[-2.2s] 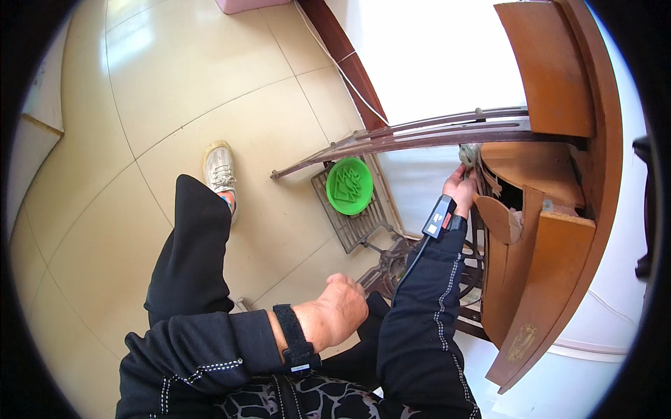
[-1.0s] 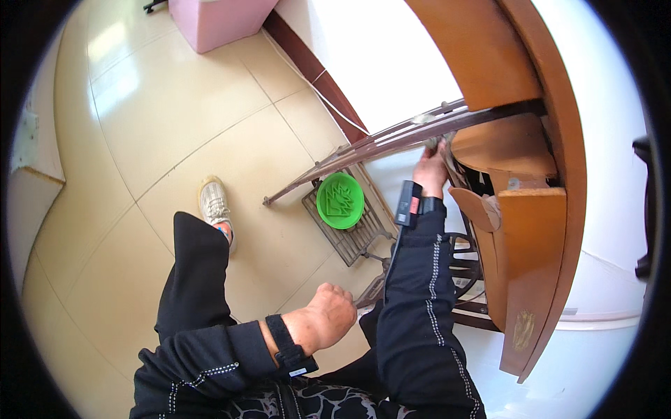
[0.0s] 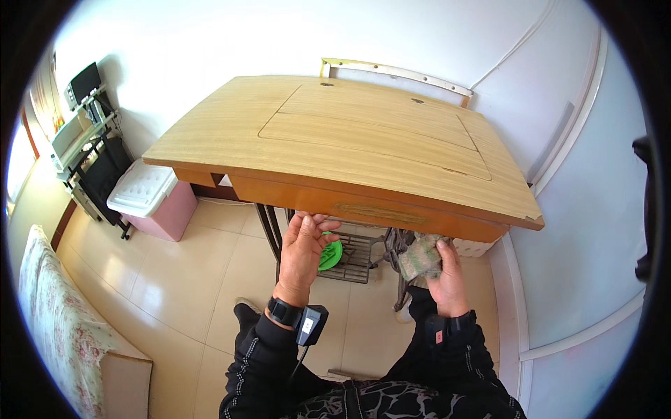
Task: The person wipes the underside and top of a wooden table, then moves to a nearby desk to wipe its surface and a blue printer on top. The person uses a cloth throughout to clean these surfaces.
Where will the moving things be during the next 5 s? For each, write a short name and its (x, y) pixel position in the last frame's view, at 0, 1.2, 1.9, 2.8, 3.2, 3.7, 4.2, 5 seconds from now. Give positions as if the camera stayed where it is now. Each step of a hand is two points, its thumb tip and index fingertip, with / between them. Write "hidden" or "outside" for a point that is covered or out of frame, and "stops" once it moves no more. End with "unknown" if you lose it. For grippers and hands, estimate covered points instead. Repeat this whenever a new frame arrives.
green striped cleaning cloth: (420, 257) (409, 257) (410, 261) (412, 264) (416, 261) (355, 250) (326, 229) (305, 194)
wooden tilt-out drawer with gold emblem: (372, 213) (375, 220) (367, 221) (374, 219) (364, 212) (367, 178) stops
left hand: (305, 217)/(319, 210) (299, 217)/(310, 206) (312, 223)/(320, 215) (315, 220)/(326, 220) (326, 218)/(334, 223) (343, 258)/(341, 254) (323, 259)/(314, 249) (321, 260)/(321, 254)
right hand: (442, 242)/(438, 227) (430, 242)/(423, 234) (427, 248)/(426, 239) (428, 246)/(425, 237) (440, 239)/(434, 226) (364, 243)/(359, 237) (325, 225)/(325, 220) (308, 193)/(315, 185)

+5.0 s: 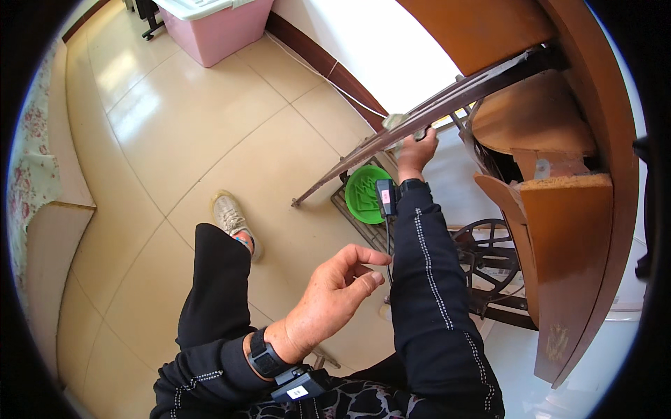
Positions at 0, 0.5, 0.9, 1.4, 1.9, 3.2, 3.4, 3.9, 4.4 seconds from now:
green striped cleaning cloth: (402, 126) (402, 147) (389, 126) (362, 149) (362, 148) (362, 222) (367, 244) (366, 252) (354, 267)
green plastic slow-feeder bowl: (368, 194) (368, 194) (368, 194) (368, 194) (368, 194) (372, 196) (376, 216) (374, 226) (352, 239)
left hand: (379, 276)/(384, 262) (379, 277)/(383, 265) (376, 278)/(379, 266) (360, 271)/(364, 262) (358, 275)/(364, 267) (375, 277)/(379, 272) (375, 279)/(380, 273) (371, 270)/(375, 265) (386, 306)/(392, 301)
right hand: (406, 127)/(420, 127) (394, 150)/(406, 147) (389, 139)/(388, 127) (354, 166)/(353, 159) (354, 167)/(353, 154) (374, 224)/(371, 224) (378, 240)/(379, 247) (366, 260)/(375, 257) (365, 261)/(361, 264)

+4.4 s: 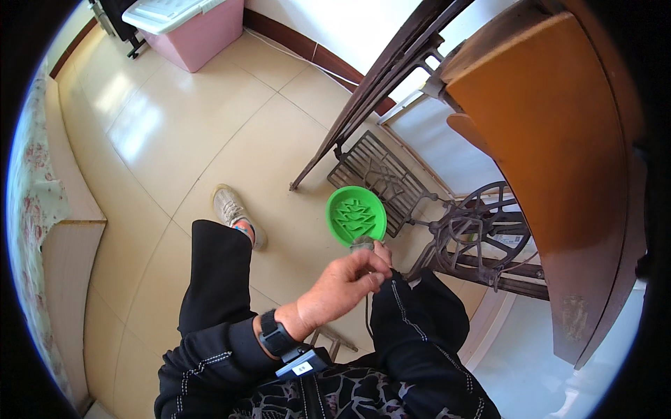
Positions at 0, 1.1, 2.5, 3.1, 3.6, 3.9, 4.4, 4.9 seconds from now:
green striped cleaning cloth: (363, 245) (388, 228) (361, 193) (350, 184) (347, 185) (354, 188) (341, 175) (347, 178)
green plastic slow-feeder bowl: (356, 217) (318, 251) stops
left hand: (381, 278)/(387, 273) (402, 302)/(404, 294) (343, 291)/(350, 279) stops
right hand: (373, 238)/(370, 242) (395, 227)/(399, 227) (368, 211)/(362, 200) (357, 197)/(351, 190) (358, 196)/(351, 191) (362, 198)/(356, 194) (345, 182)/(345, 174) (351, 185)/(353, 181)

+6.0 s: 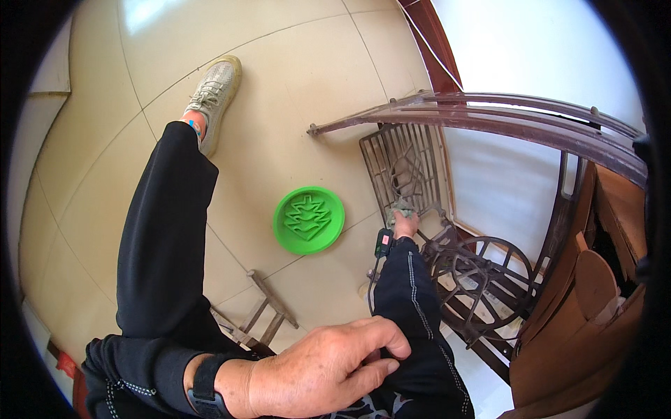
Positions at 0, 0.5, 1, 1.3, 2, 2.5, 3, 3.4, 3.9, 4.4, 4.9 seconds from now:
green striped cleaning cloth: (399, 212) (374, 172) (394, 220) (413, 229) (365, 260) (385, 296) (382, 302) (382, 292) (408, 272) (414, 263) (414, 268)
left hand: (393, 371)/(407, 352) (392, 376)/(408, 359) (392, 375)/(406, 359) (388, 366)/(401, 352) (377, 297)/(383, 291) (353, 294)/(354, 291) (351, 333)/(353, 325) (362, 389)/(373, 380) (337, 390)/(355, 380) (325, 378)/(334, 365) (324, 372)/(329, 359)
right hand: (395, 210)/(406, 207) (374, 178)/(378, 166) (391, 231)/(391, 223) (406, 234)/(411, 227) (365, 256)/(379, 247) (394, 300)/(398, 297) (388, 307)/(398, 302) (387, 298)/(391, 289) (396, 280)/(399, 276) (404, 266)/(408, 263) (398, 266)/(401, 264)

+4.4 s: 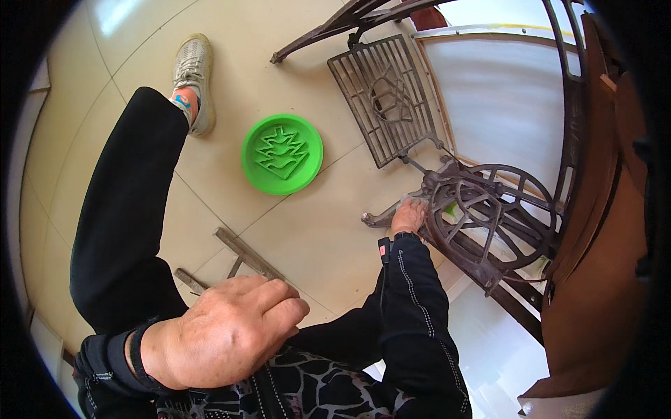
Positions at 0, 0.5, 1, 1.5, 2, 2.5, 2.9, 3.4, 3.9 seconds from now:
green striped cleaning cloth: (413, 202) (414, 208) (386, 213) (415, 195) (417, 195) (390, 215) (374, 211) (340, 227) (316, 261)
left hand: (290, 332)/(299, 313) (289, 324)/(295, 305) (291, 327)/(299, 307) (294, 321)/(300, 299) (294, 316)/(300, 296) (296, 329)/(307, 308) (297, 334)/(308, 310) (293, 285)/(296, 255) (303, 260)/(301, 222)
right hand: (403, 206)/(407, 204) (396, 207)/(399, 204) (392, 208)/(393, 205) (401, 200)/(406, 198) (399, 201)/(403, 199) (372, 216)/(376, 215) (378, 202)/(379, 204) (371, 212)/(346, 202) (335, 270)/(338, 228)

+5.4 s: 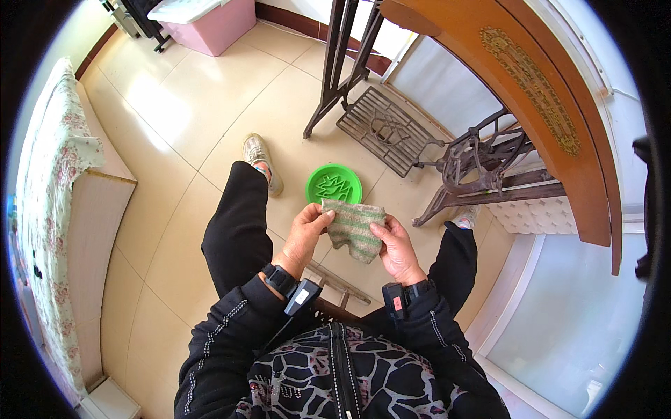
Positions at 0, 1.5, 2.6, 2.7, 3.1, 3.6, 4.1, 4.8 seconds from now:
green striped cleaning cloth: (353, 227) (354, 242) (370, 242) (367, 241) (382, 245) (391, 250) (519, 213) (388, 229)
left hand: (332, 213)/(333, 213) (338, 235)/(331, 221) (355, 251)/(354, 234) (354, 253)/(352, 234) (374, 241)/(369, 230) (381, 231)/(378, 230) (374, 241)/(372, 241) (374, 238)/(371, 228)
right hand: (375, 224)/(371, 213) (376, 232)/(368, 230) (384, 234)/(388, 219) (379, 240)/(384, 221) (390, 248)/(392, 239) (406, 254)/(401, 242) (521, 224)/(522, 217) (407, 234)/(399, 225)

